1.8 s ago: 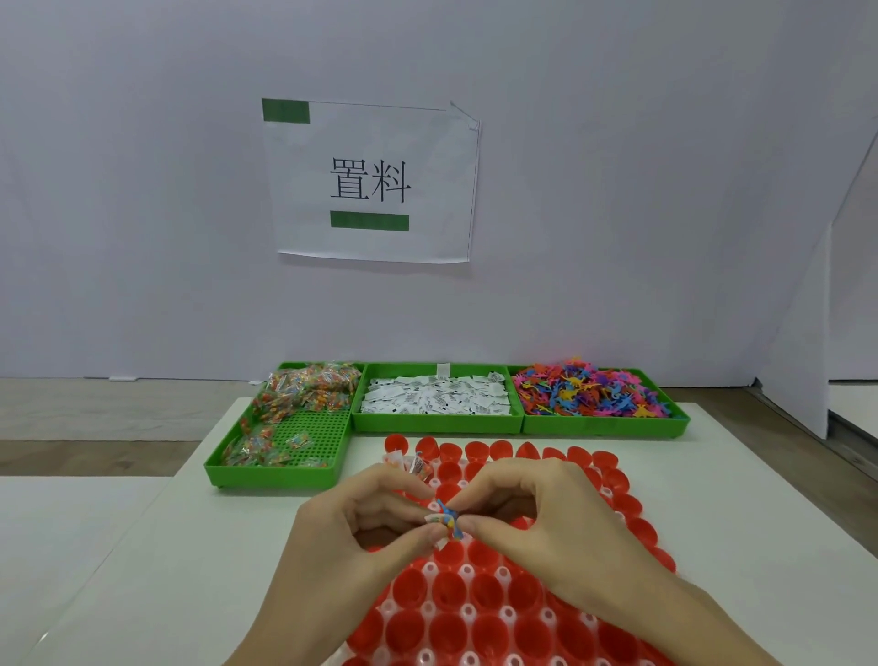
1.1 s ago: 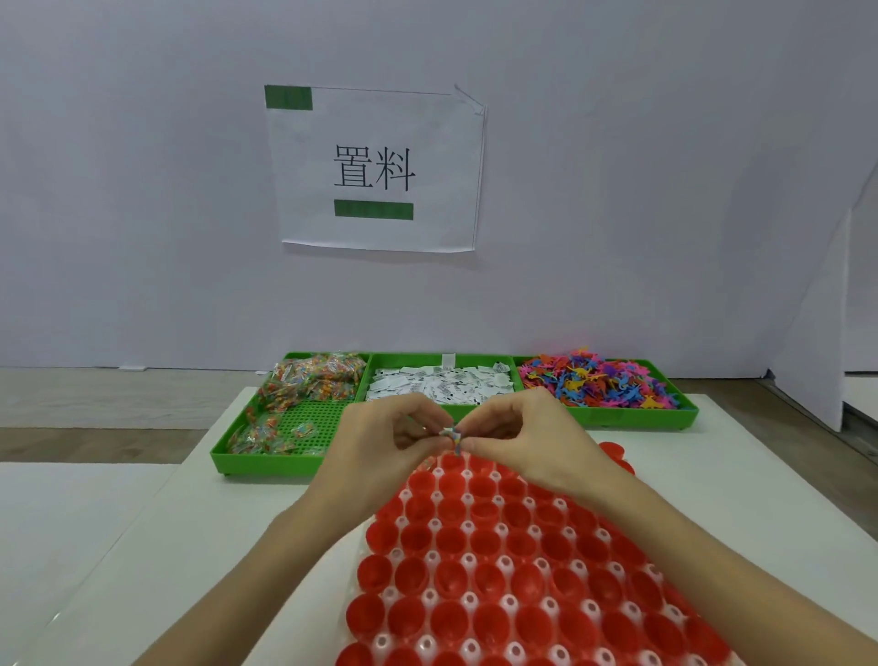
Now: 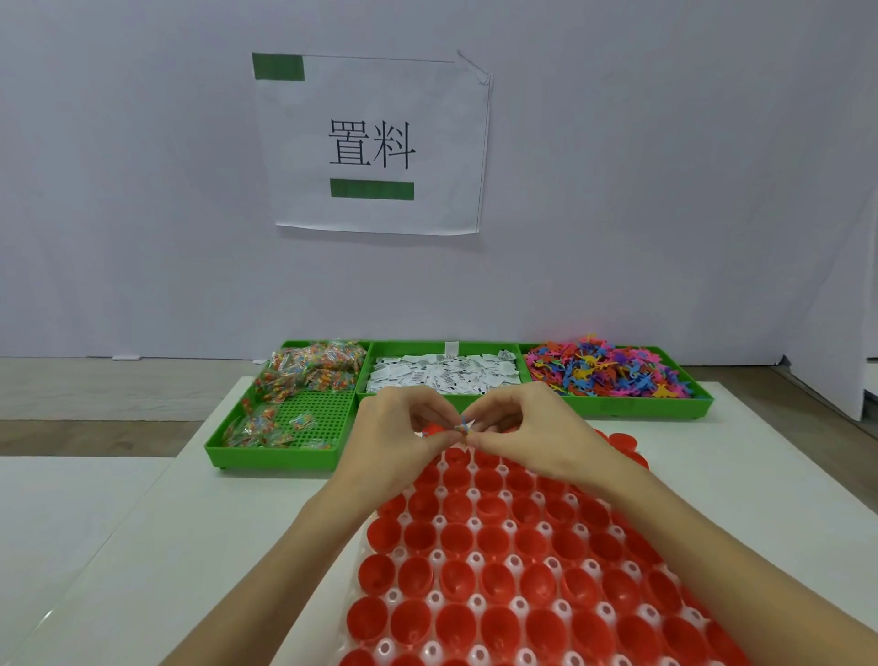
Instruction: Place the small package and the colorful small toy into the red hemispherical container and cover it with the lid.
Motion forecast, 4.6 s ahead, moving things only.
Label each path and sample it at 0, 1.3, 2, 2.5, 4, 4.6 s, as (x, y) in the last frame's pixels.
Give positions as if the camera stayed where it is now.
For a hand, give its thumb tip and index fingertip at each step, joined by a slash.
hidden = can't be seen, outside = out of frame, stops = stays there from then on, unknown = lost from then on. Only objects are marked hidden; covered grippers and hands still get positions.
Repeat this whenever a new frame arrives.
small package bundled with blue toy: (462, 430) hidden hidden hidden (457, 450) (457, 450)
left hand: (462, 434)/(462, 425) (456, 446)/(464, 445) (465, 443)/(465, 437) (455, 445)/(458, 444) (312, 437)/(313, 431) (306, 345)/(308, 345)
right hand: (469, 435)/(464, 424) (455, 446)/(457, 441) (454, 453)/(454, 437) (456, 452)/(450, 435) (627, 431)/(610, 425) (548, 465)/(471, 428)

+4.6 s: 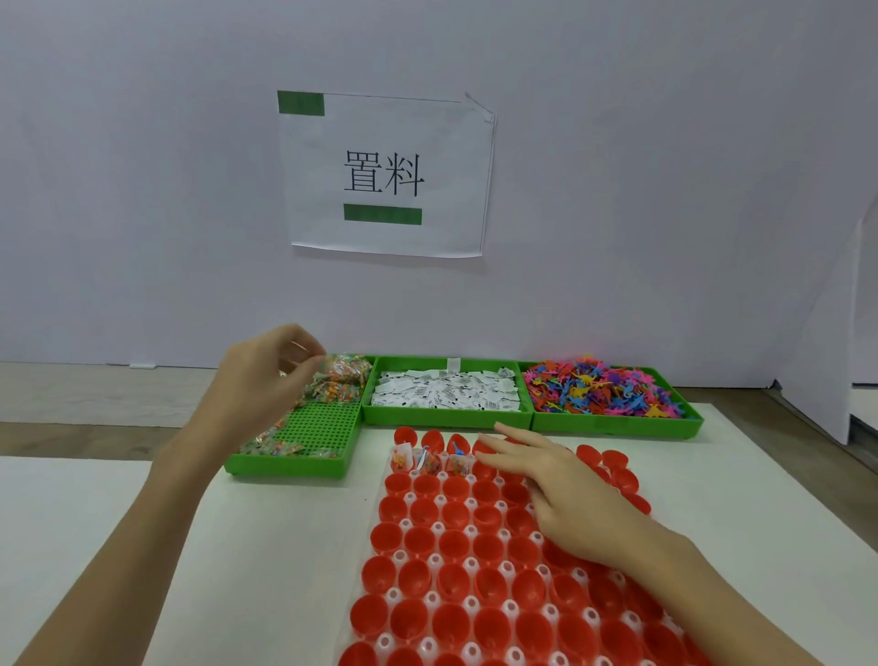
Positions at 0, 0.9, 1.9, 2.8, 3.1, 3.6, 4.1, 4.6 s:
small clear candy package: hidden (393, 457) (436, 466) (455, 504) (432, 490) (426, 495) (421, 498) (418, 497)
small white paper packet: hidden hidden (476, 435) (448, 486) (426, 472) (421, 478) (417, 480) (413, 479)
left hand: (318, 359)/(320, 360) (391, 464)/(381, 464) (420, 471)/(416, 452) (455, 505)/(447, 480) (430, 490)/(425, 472) (424, 497)/(419, 482) stops
right hand: (542, 478)/(470, 441) (518, 390)/(503, 377) (482, 425)/(465, 419) (578, 411)/(556, 403) (582, 401)/(578, 396) (594, 392)/(591, 385) (588, 387)/(586, 394) (590, 422)/(572, 422)

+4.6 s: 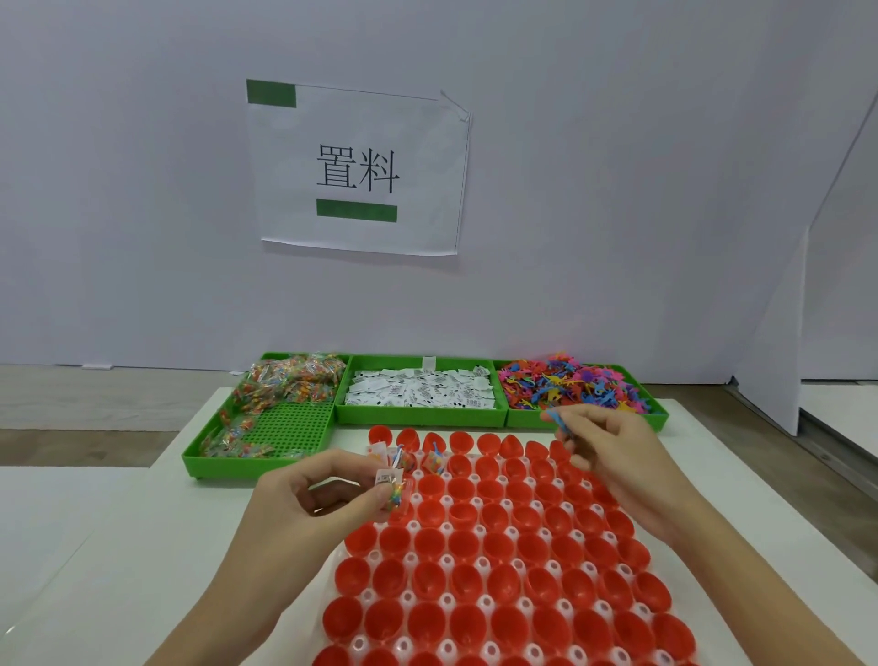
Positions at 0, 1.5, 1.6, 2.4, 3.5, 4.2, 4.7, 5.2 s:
small clear candy package: (394, 494) (476, 458) (478, 441) (468, 462) (464, 463) stops
small white paper packet: (388, 477) (478, 448) (481, 433) (469, 454) hidden hidden hidden hidden
small blue plastic toy: (557, 419) (471, 443) (475, 429) hidden hidden hidden (463, 457) (460, 452)
left hand: (393, 495)/(388, 480) (478, 459)/(467, 450) (485, 440)/(473, 438) (476, 456)/(464, 447) (473, 453)/(465, 441) (468, 458)/(464, 441) (434, 437)/(470, 434) (435, 438)/(464, 437)
right hand: (563, 417)/(545, 417) (479, 459)/(469, 448) (484, 443)/(475, 434) (473, 460)/(465, 453) (474, 461)/(464, 451) (466, 458)/(463, 450) (463, 462)/(464, 455) (456, 454)/(460, 451)

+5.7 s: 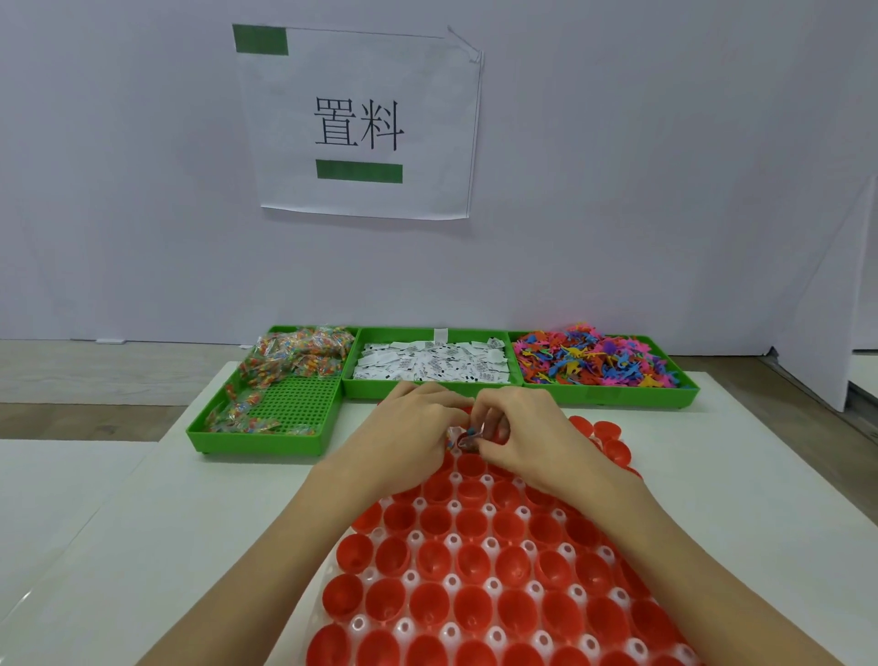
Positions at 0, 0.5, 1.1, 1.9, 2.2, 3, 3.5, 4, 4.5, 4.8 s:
small clear candy package: hidden hidden hidden hidden hidden hidden hidden (317, 320) (372, 433) (366, 433)
left hand: (437, 427)/(480, 417) (458, 412)/(472, 410) (478, 426)/(470, 418) (462, 418)/(474, 420) (458, 412)/(470, 412) (307, 408)/(310, 376) (297, 428)/(293, 430) (318, 317)/(316, 310) (356, 433)/(357, 417) (345, 436)/(334, 433)
right hand: (475, 443)/(475, 433) (468, 436)/(469, 419) (470, 436)/(471, 427) (485, 427)/(465, 432) (485, 420)/(473, 426) (587, 447)/(569, 451) (593, 447)/(575, 454) (592, 450)/(571, 455) (503, 367)/(492, 363) (482, 375)/(490, 377)

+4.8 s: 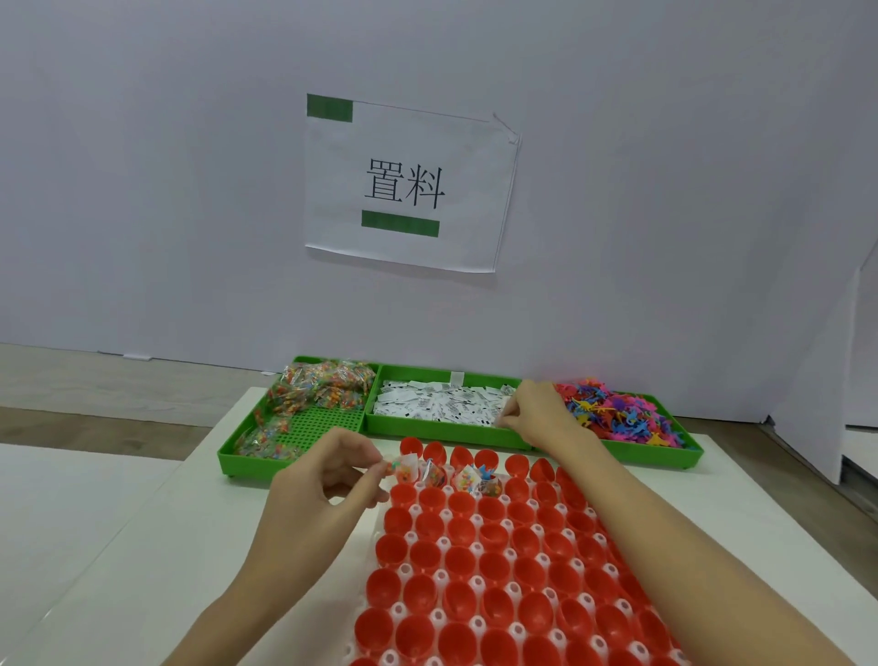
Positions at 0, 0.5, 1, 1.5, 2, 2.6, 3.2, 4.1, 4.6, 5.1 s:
small clear candy package: (402, 468) (380, 464) (385, 470) (423, 473) (530, 547) (510, 555) (469, 520) (461, 517) (482, 530) (518, 580)
small white paper packet: hidden hidden (517, 413) (555, 442) (529, 520) (516, 571) (466, 526) (457, 521) (476, 527) (514, 581)
small red-orange plastic toy: hidden hidden hidden hidden hidden hidden hidden hidden (561, 445) (518, 560)
left hand: (382, 470)/(374, 466) (373, 469)/(365, 464) (381, 473)/(377, 466) (415, 481)/(419, 471) (520, 550)/(515, 532) (501, 563)/(495, 546) (463, 522)/(453, 512) (453, 521)/(444, 513) (473, 532)/(464, 515) (513, 576)/(504, 555)
right hand: (499, 420)/(507, 423) (521, 405)/(527, 420) (510, 411)/(520, 419) (562, 444)/(559, 436) (543, 523)/(543, 516) (527, 553)/(516, 547) (592, 434)/(576, 433) (555, 406)/(556, 408) (565, 443)/(559, 443) (524, 569)/(525, 574)

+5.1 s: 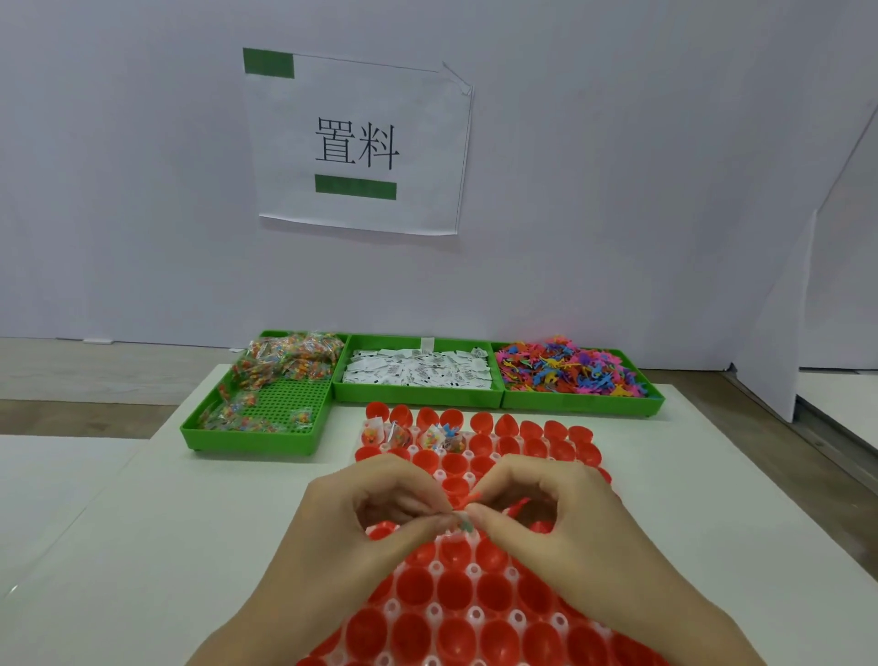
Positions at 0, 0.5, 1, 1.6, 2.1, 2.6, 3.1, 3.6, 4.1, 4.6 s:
small package bundled with blue toy: (429, 438) (429, 438) (429, 438) (429, 438) (429, 438) (429, 438) (429, 438) (429, 438) (429, 438) (427, 415)
small clear candy package: (454, 441) (454, 441) (454, 441) (454, 441) (454, 441) (454, 441) (454, 441) (454, 441) (454, 441) (446, 417)
small blue plastic toy: (450, 433) (450, 433) (450, 433) (450, 433) (450, 433) (450, 433) (450, 433) (450, 433) (450, 433) (442, 410)
small clear candy package: (462, 522) (495, 479) (484, 437) (482, 441) (479, 444) (479, 442) (480, 442) (481, 442) (481, 442) (473, 417)
small white paper packet: (458, 523) (495, 476) hidden hidden hidden hidden hidden hidden hidden hidden
left hand: (456, 518)/(449, 500) (482, 481)/(487, 474) (486, 435)/(484, 429) (484, 436)/(493, 430) (482, 434)/(486, 433) (481, 436)/(477, 428) (492, 437)/(486, 429) (426, 398)/(418, 397) (387, 423)/(371, 403) (380, 405)/(368, 394)
right hand: (469, 512)/(469, 517) (496, 488)/(497, 480) (485, 433)/(488, 431) (482, 434)/(478, 435) (483, 427)/(477, 421) (481, 432)/(472, 432) (483, 439)/(469, 427) (554, 420)/(541, 410) (594, 425)/(602, 415) (579, 395)/(583, 395)

